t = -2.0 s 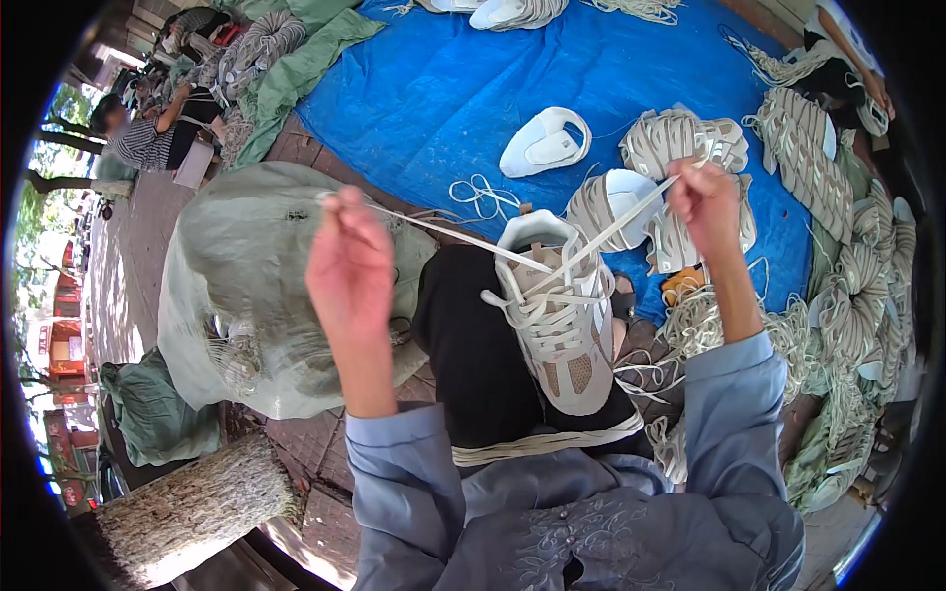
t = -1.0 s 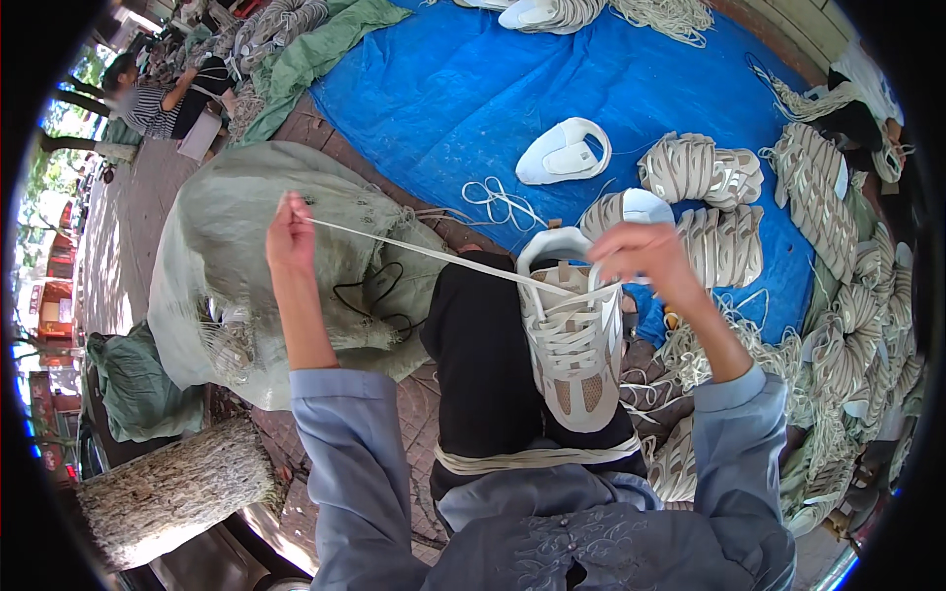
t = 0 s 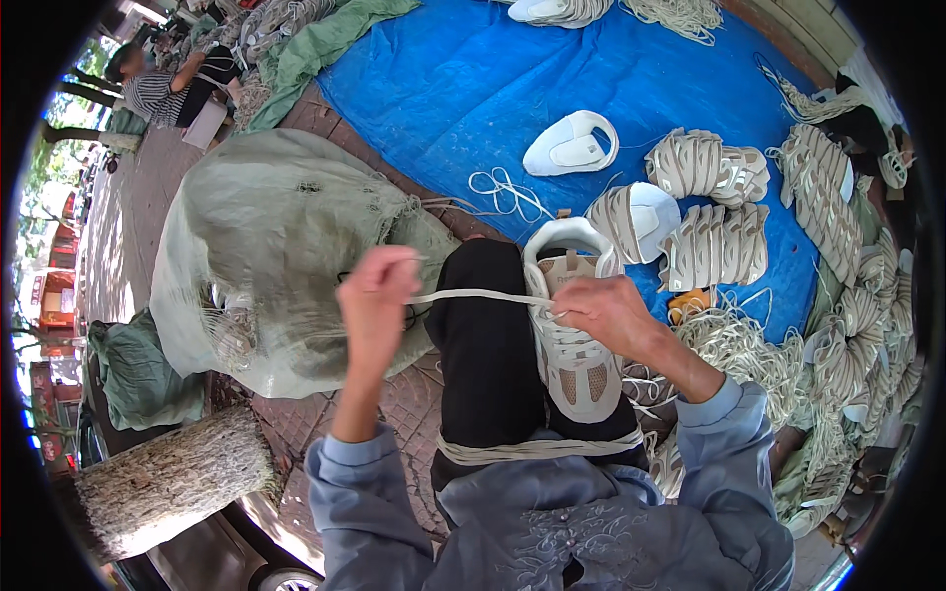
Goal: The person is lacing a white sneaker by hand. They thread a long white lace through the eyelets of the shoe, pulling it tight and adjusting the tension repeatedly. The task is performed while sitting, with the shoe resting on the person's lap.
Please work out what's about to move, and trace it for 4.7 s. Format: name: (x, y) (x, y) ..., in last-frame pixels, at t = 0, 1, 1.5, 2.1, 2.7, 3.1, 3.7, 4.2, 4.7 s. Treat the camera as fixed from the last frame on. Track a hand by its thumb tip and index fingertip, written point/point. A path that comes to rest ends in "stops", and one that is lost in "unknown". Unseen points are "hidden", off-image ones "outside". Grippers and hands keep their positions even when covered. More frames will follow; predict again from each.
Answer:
white and beige sneaker upper: (575, 325) (574, 325) (572, 327) (570, 327) (575, 326) (575, 324) (577, 326) (450, 201) (431, 199)
white shoelace: (544, 306) (559, 324) (561, 317) (564, 325) (564, 319) (582, 298) (562, 315) (408, 157) (390, 159)
left hand: (408, 262)/(411, 258) (530, 311)/(533, 298) (529, 294)/(526, 293) (573, 273)/(570, 273) (557, 290)/(555, 301) (538, 106)/(539, 113) (576, 251)/(566, 232) (401, 118)/(444, 123) (389, 129)/(414, 133)
right hand: (563, 323)/(560, 313) (583, 322)/(580, 312) (603, 295)/(603, 290) (599, 294)/(601, 288) (598, 300)/(602, 289) (610, 289)/(609, 267) (623, 315)/(616, 297) (635, 295)/(630, 287) (534, 260)/(526, 238)

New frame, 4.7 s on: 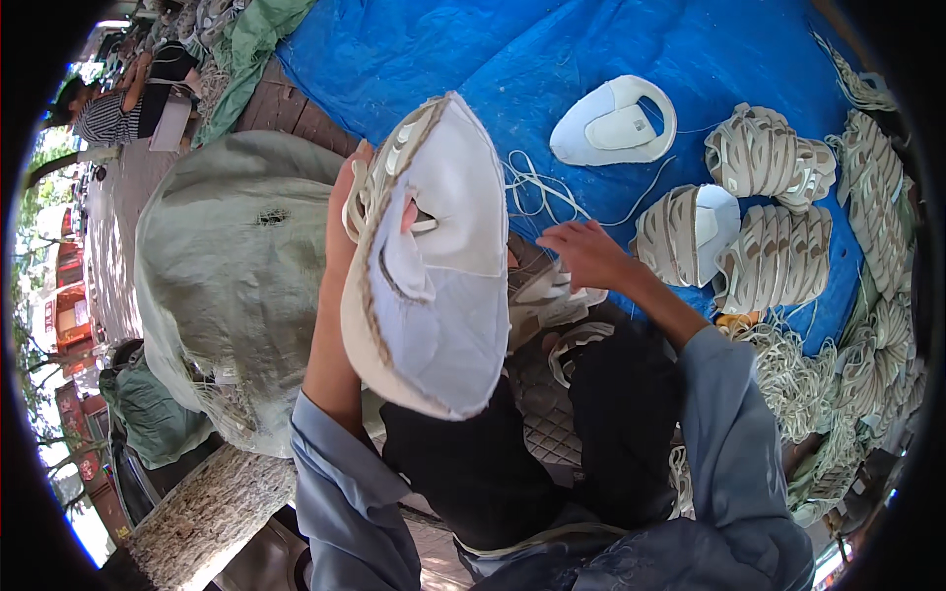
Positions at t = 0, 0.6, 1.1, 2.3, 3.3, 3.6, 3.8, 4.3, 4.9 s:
white and beige sneaker upper: (429, 259) (332, 202) (689, 454) hidden hidden hidden hidden hidden hidden
white shoelace: (356, 204) (299, 252) hidden hidden hidden hidden hidden hidden hidden
white and beige sneaker upper: (547, 303) (771, 326) (618, 504) (640, 510) (633, 548) stops
white shoelace: hidden hidden hidden hidden (674, 514) (673, 436) (677, 408) (626, 555) (632, 503)
left hand: (347, 154)/(388, 154) (285, 136)/(286, 144) (576, 439)/(599, 408) (629, 460)/(623, 438) (576, 574)/(579, 561) (493, 553)/(501, 544) (492, 537)/(501, 528) (665, 515)/(696, 498) (592, 528)/(590, 520)
right hand: (570, 282)/(560, 254) (758, 272)/(769, 233) (591, 410)/(575, 365) (694, 477)/(698, 464) (786, 453)/(786, 452) (848, 365)/(846, 366) (842, 359)/(843, 355) (668, 560)/outside (686, 492)/(685, 484)

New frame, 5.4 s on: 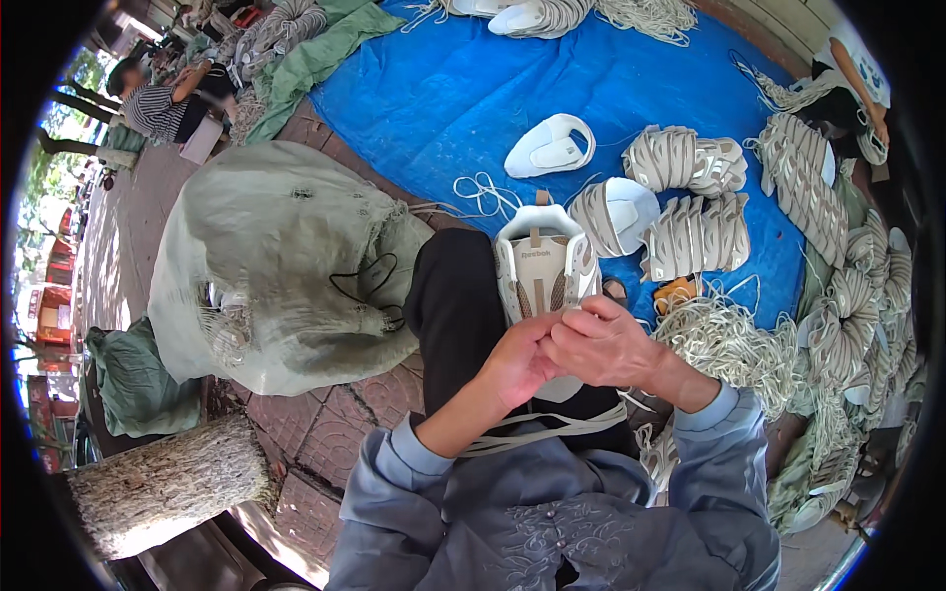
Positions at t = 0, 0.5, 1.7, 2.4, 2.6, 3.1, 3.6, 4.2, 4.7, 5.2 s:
white and beige sneaker upper: (547, 281) (544, 294) (532, 292) (528, 285) (531, 287) (536, 286) (542, 284) (541, 286) (539, 274) (548, 292)
white shoelace: (569, 337) (597, 322) (545, 329) (544, 328) (547, 328) (548, 327) (556, 313) (569, 305) (564, 318) (554, 323)
left hand: (555, 316)/(580, 320) (553, 397)/(555, 361) (548, 397)/(560, 367) (548, 399)/(559, 368) (553, 398)/(565, 369) (530, 347)/(537, 333) (541, 327)/(539, 316) (556, 328)/(554, 313) (457, 438)/(634, 404) outside
right hand: (567, 358)/(566, 348) (611, 336)/(613, 323) (562, 325)/(559, 319) (557, 317)/(558, 316) (565, 325)/(565, 322) (560, 315)/(557, 315) (561, 307)/(561, 305) (575, 304)/(569, 296) (563, 311)/(559, 303) (561, 312)/(555, 303)

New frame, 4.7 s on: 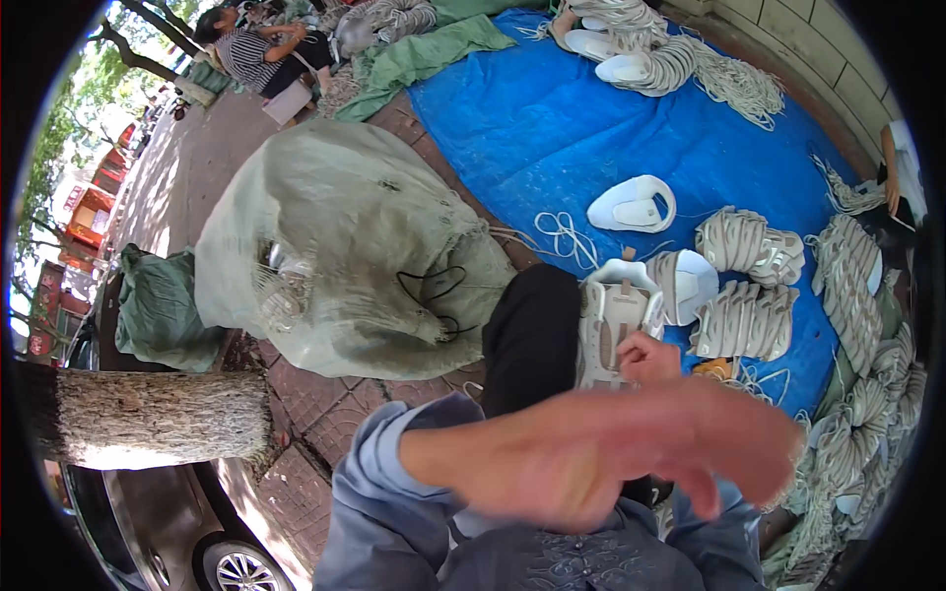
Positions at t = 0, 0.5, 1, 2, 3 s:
left hand: (637, 459)/(731, 449) outside (595, 381)/(598, 373) (616, 365)/(606, 362) (610, 367)/(615, 360)

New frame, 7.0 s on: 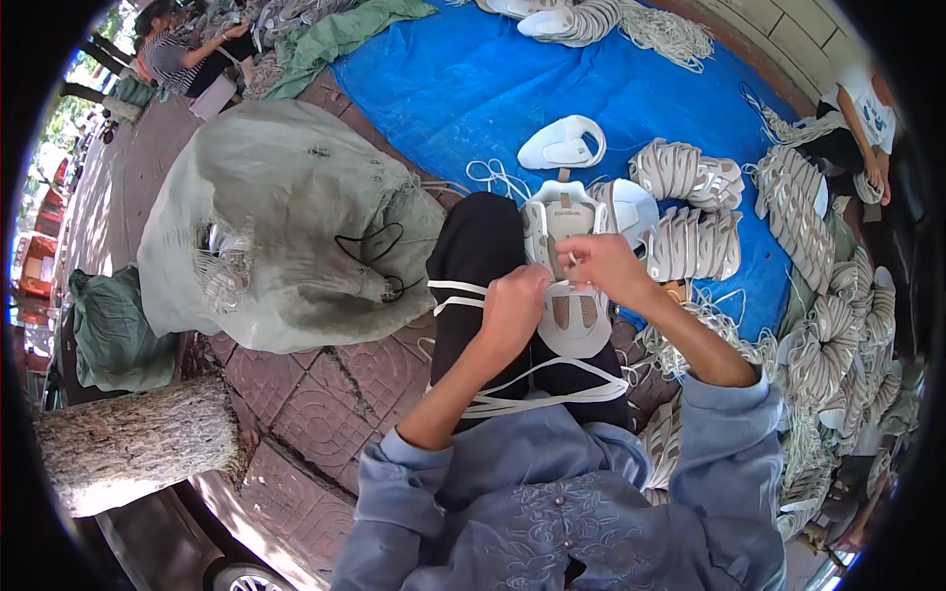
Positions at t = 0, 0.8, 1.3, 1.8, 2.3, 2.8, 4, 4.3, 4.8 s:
white shoelace: (562, 288) (550, 293) (551, 295) (550, 289) (537, 297) (533, 301) (563, 289) (573, 292) (574, 304)
left hand: (543, 281)/(542, 281) (527, 294)/(529, 293) (532, 298)/(534, 297) (530, 294)/(542, 264) (520, 303)/(521, 293) (518, 306)/(521, 293) (532, 262)/(538, 267) (571, 265)/(575, 265) (576, 283)/(561, 284)
right hand: (575, 271)/(564, 258) (563, 292)/(547, 267) (559, 290)/(542, 271) (563, 281)/(546, 263) (544, 283)/(533, 275) (543, 288)/(530, 283) (586, 258)/(580, 251) (590, 306)/(590, 287) (586, 318)/(588, 310)

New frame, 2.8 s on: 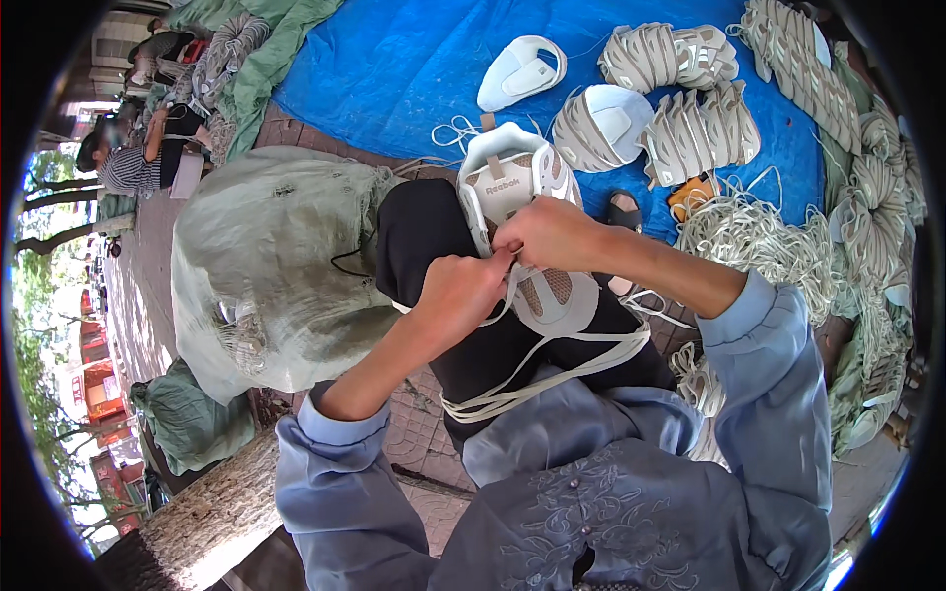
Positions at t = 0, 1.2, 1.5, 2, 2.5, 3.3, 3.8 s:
white shoelace: (514, 272) (532, 255) (551, 250) (561, 261) stops
left hand: (500, 281)/(498, 267) (481, 242)/(493, 243) (532, 225)/(541, 221) (556, 235)/(541, 241) (556, 261)/(548, 252) (554, 254)/(555, 248) (551, 254)/(557, 249)
right hand: (519, 255)/(505, 253) (552, 208)/(544, 201) (580, 257)/(573, 235) (581, 271)/(579, 263) (577, 266)/(579, 266) (565, 268)/(579, 270) (564, 274)/(577, 275)

